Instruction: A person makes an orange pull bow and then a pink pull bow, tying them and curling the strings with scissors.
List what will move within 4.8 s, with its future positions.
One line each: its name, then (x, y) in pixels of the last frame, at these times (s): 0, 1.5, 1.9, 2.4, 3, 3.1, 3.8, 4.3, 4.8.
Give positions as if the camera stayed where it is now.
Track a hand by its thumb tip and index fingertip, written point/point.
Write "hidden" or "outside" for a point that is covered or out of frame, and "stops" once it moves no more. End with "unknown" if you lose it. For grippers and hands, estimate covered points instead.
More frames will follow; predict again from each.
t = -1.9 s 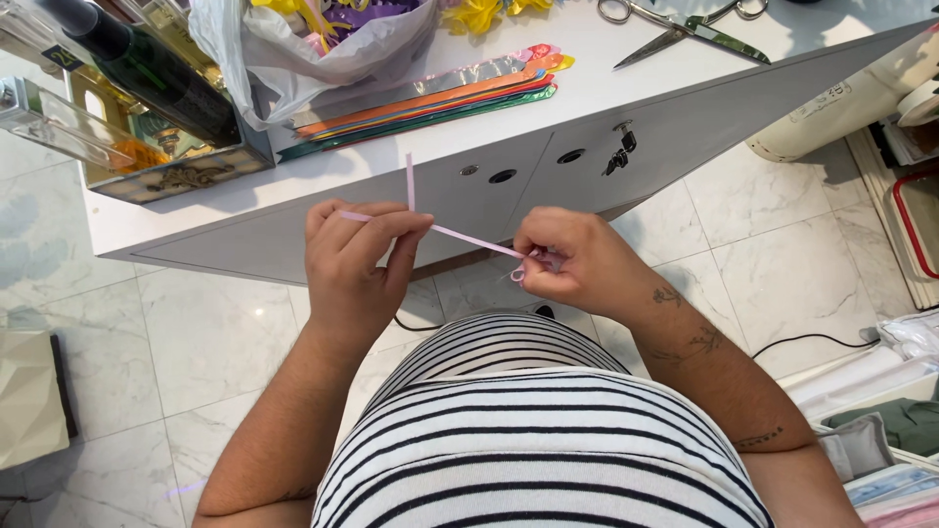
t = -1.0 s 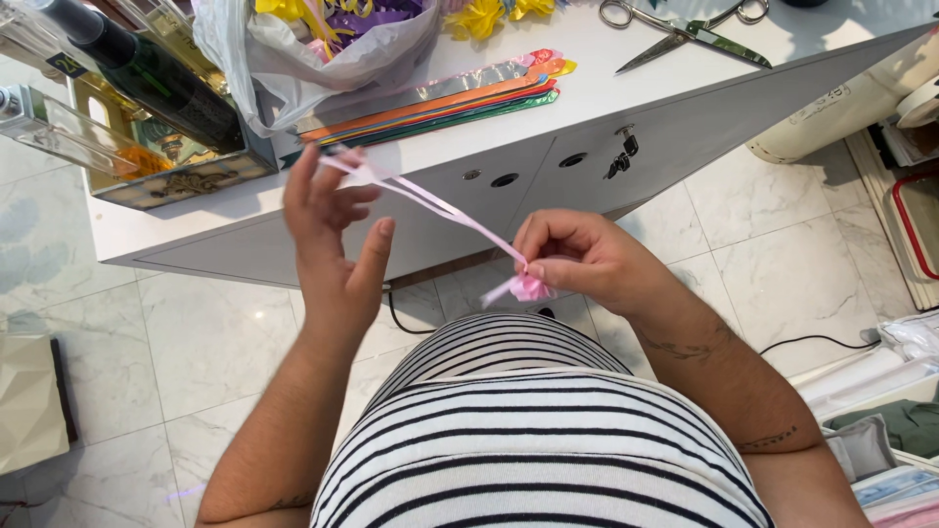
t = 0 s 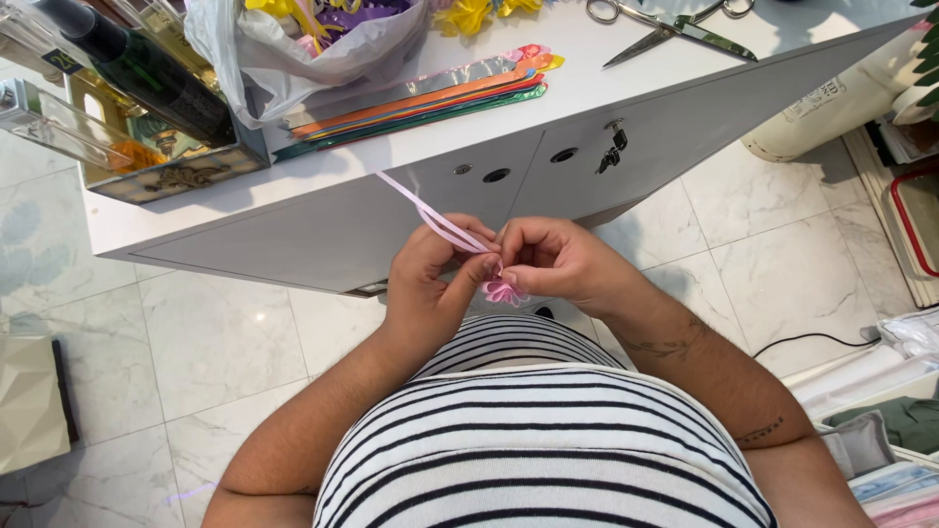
light pink pull bow: (503, 290) (500, 288) (499, 287) (498, 282) (488, 287) (490, 286) (510, 272) (549, 246) (595, 215)
left hand: (494, 253)/(497, 246) (493, 280)/(477, 251) (496, 276)/(484, 245) (496, 267)/(491, 255) (486, 269)/(496, 252) (487, 274)/(484, 262) (507, 283)/(497, 275) (537, 236)/(531, 233) (603, 211)/(588, 204)
right hand: (496, 278)/(498, 271) (486, 273)/(482, 267) (490, 261)/(489, 262) (486, 246)/(489, 251) (477, 257)/(480, 256) (477, 260)/(480, 257) (498, 258)/(506, 259) (535, 228)/(540, 225) (582, 198)/(591, 196)

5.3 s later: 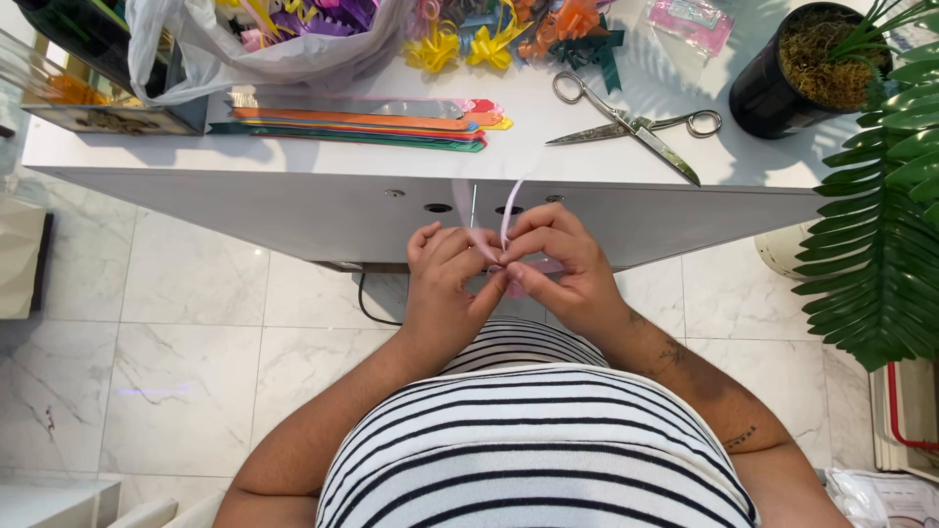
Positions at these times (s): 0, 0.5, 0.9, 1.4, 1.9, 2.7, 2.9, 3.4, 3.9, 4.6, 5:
light pink pull bow: (519, 276) (526, 291) (529, 289) (525, 285) (503, 279) (466, 284) (461, 292) (441, 297) (429, 291) (419, 277) (422, 256)
metal scissors: (631, 126) (631, 126) (631, 126) (631, 126) (631, 126) (631, 126) (631, 126) (631, 126) (638, 124) (657, 156) (523, 281)
left hand: (512, 270)/(504, 269) (519, 271)/(522, 280) (514, 267)/(522, 274) (503, 268)/(508, 278) (477, 266)/(485, 273) (476, 292)/(463, 264) (469, 298)/(464, 275) (451, 303)/(441, 286) (435, 293)/(430, 283) (424, 278)/(421, 264) (424, 254)/(418, 241)
right hand: (509, 267)/(505, 262) (541, 272)/(536, 269) (545, 297)/(551, 297) (546, 299)/(561, 305) (539, 281)/(541, 280) (521, 250)/(517, 246) (513, 254)/(492, 218) (476, 275)/(467, 269) (628, 151)/(625, 116) (660, 179)/(671, 161) (518, 292)/(521, 289)

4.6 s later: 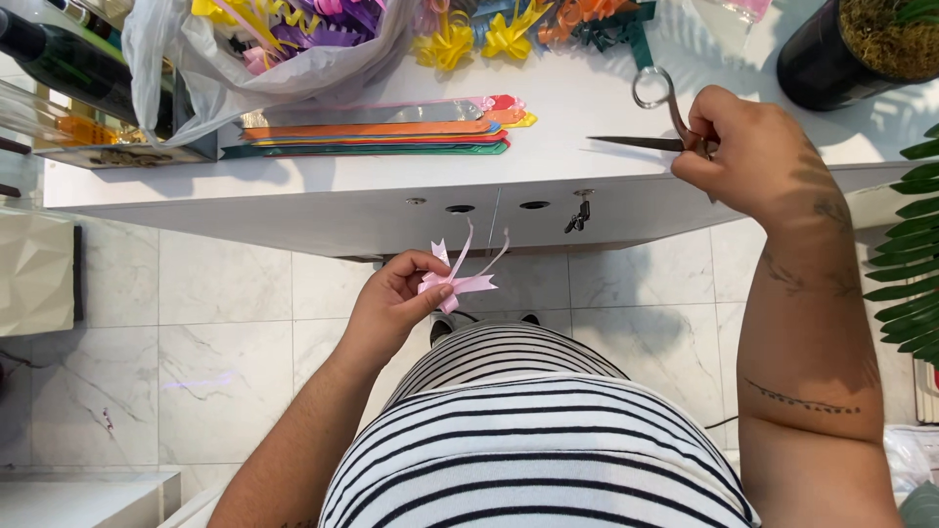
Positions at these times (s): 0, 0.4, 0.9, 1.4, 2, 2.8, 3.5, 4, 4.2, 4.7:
light pink pull bow: (445, 287) (446, 267) (456, 277) (466, 296) (469, 309) (467, 309) (463, 299) (459, 300) (454, 303) (392, 299)
metal scissors: (693, 142) (552, 286) (546, 280) (514, 289) (503, 303) (500, 297) (498, 286) (489, 288) (482, 292) (419, 297)
left hand: (450, 289)/(446, 274) (448, 266)/(440, 251) (462, 278)/(448, 264) (475, 294)/(456, 281) (484, 308)/(469, 296) (475, 304)/(470, 298) (468, 293)/(465, 289) (465, 294)/(461, 292) (461, 303)/(457, 297) (404, 297)/(402, 295)
right hand: (696, 166)/(708, 146) (548, 296)/(550, 292) (539, 283)/(540, 281) (507, 287)/(507, 285) (477, 302)/(495, 307) (483, 299)/(486, 290) (483, 282)/(487, 282) (465, 278)/(477, 291) (457, 288)/(472, 295) (415, 285)/(409, 289)

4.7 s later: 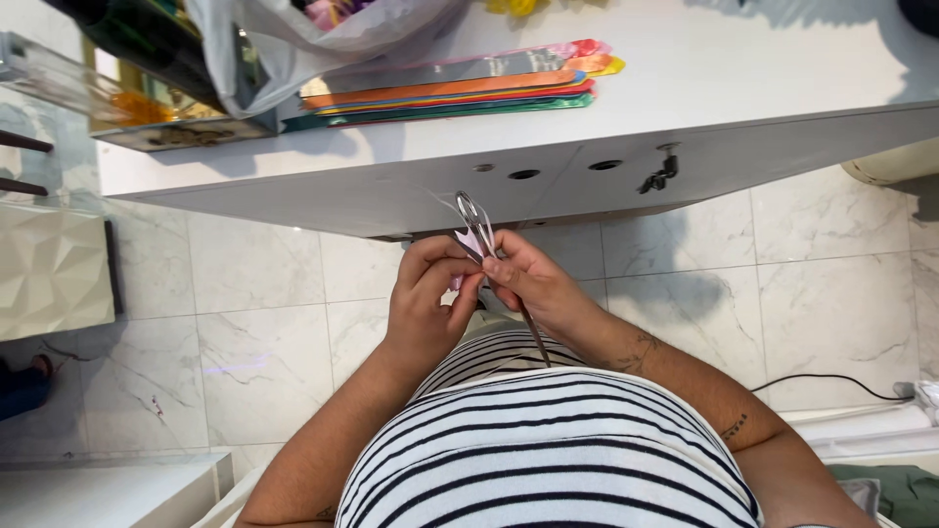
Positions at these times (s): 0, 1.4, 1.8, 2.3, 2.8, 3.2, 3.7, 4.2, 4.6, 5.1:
light pink pull bow: (464, 273) (336, 247) (365, 234) (457, 149) (537, 83) (592, 67) (627, 25) outside outside outside
metal scissors: (497, 268) (602, 245) (726, 187) (743, 88) (743, 69) (758, 59) stops
left hand: (477, 270)/(476, 268) (334, 266)/(339, 266) (340, 236)/(342, 234) (426, 117)/(437, 93) (522, 69)/(524, 18) (607, 68)/(593, 36) (590, 110)/(586, 110) (472, 169)/(510, 179) (452, 150)/(467, 128) (421, 127)/(433, 102)
right hand: (487, 257)/(479, 262) (629, 230)/(562, 196) (732, 165)/(749, 112) (711, 65)/(711, 32) (712, 64)/(709, 32) (611, 73)/(606, 44) (664, 14)/outside outside (580, 56)/(574, 25) (540, 87)/(536, 63)

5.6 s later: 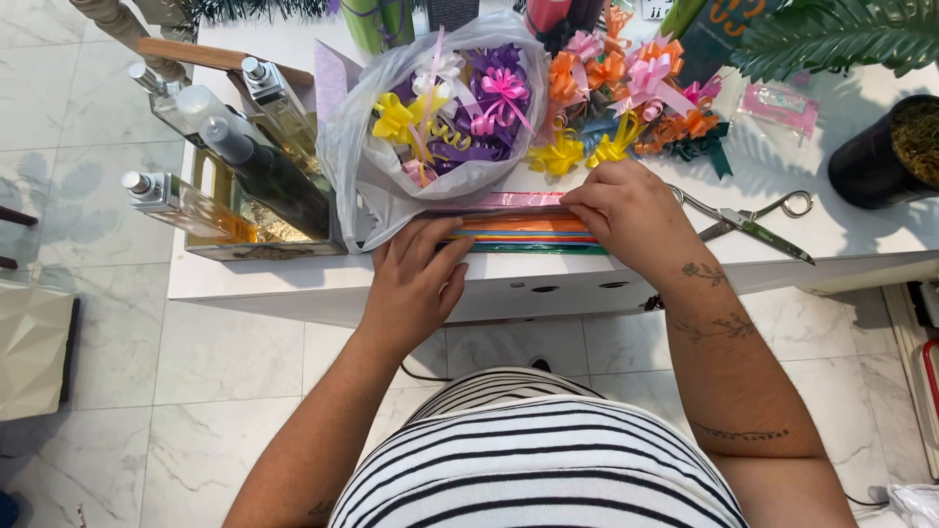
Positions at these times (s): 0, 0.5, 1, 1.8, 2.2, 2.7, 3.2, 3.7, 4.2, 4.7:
silver-grey pull bow: (506, 211) (496, 248) (483, 331) (574, 328) (643, 308) (677, 323) (696, 335) (682, 318) (671, 316) (663, 328)
left hand: (460, 264)/(469, 242) (474, 278)/(490, 249) (493, 310)/(507, 303) (554, 303)/(560, 297) (620, 293)/(628, 293) (657, 316)/(657, 314) (670, 317)/(648, 307) (666, 320)/(672, 302) (654, 313)/(665, 301) (638, 318)/(637, 307)
right hand: (572, 208)/(570, 201) (576, 254)/(568, 248) (536, 326)/(529, 316) (588, 319)/(594, 282) (674, 334)/(655, 342) (675, 327)/(698, 315) (703, 356)/(703, 356) (678, 322)/(685, 320) (674, 318)/(671, 320) (661, 307)/(660, 309)

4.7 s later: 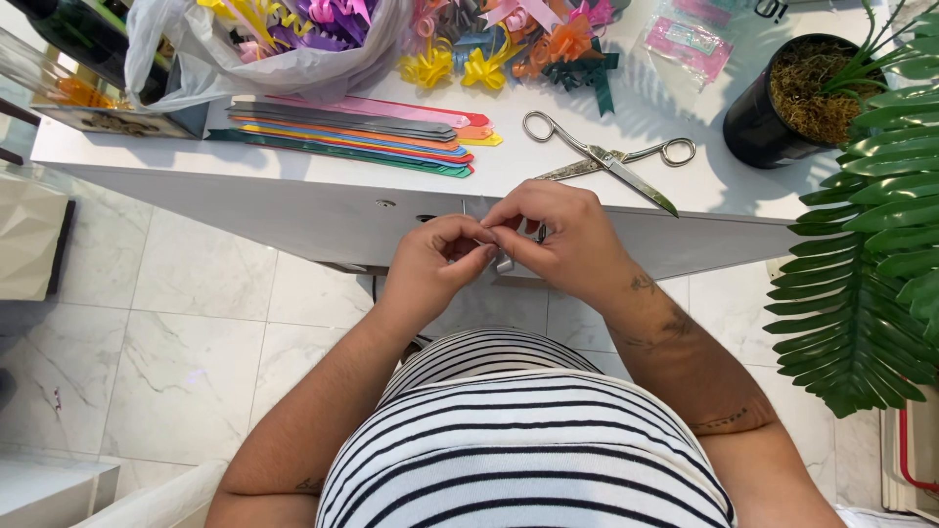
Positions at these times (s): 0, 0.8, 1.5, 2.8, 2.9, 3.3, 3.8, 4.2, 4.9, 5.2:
silver-grey pull bow: (497, 254) (422, 274) (303, 298) (312, 291) (310, 295) (312, 302) (317, 303) (316, 296) (344, 297) (383, 286)
left hand: (492, 248)/(494, 237) (431, 265)/(431, 263) (325, 287)/(321, 292) (319, 284)/(312, 282) (319, 278)/(320, 279) (329, 286)/(334, 278) (339, 299)/(333, 291) (336, 292)/(328, 286) (351, 295)/(344, 291) (386, 294)/(384, 281)
right hand: (489, 227)/(485, 228) (429, 204)/(419, 200) (382, 155)/(381, 158) (302, 269)/(307, 264) (303, 266)/(306, 262) (298, 269)/(302, 276) (293, 266)/(301, 272) (297, 245)/(309, 257) (339, 257)/(351, 267) (379, 257)/(390, 264)

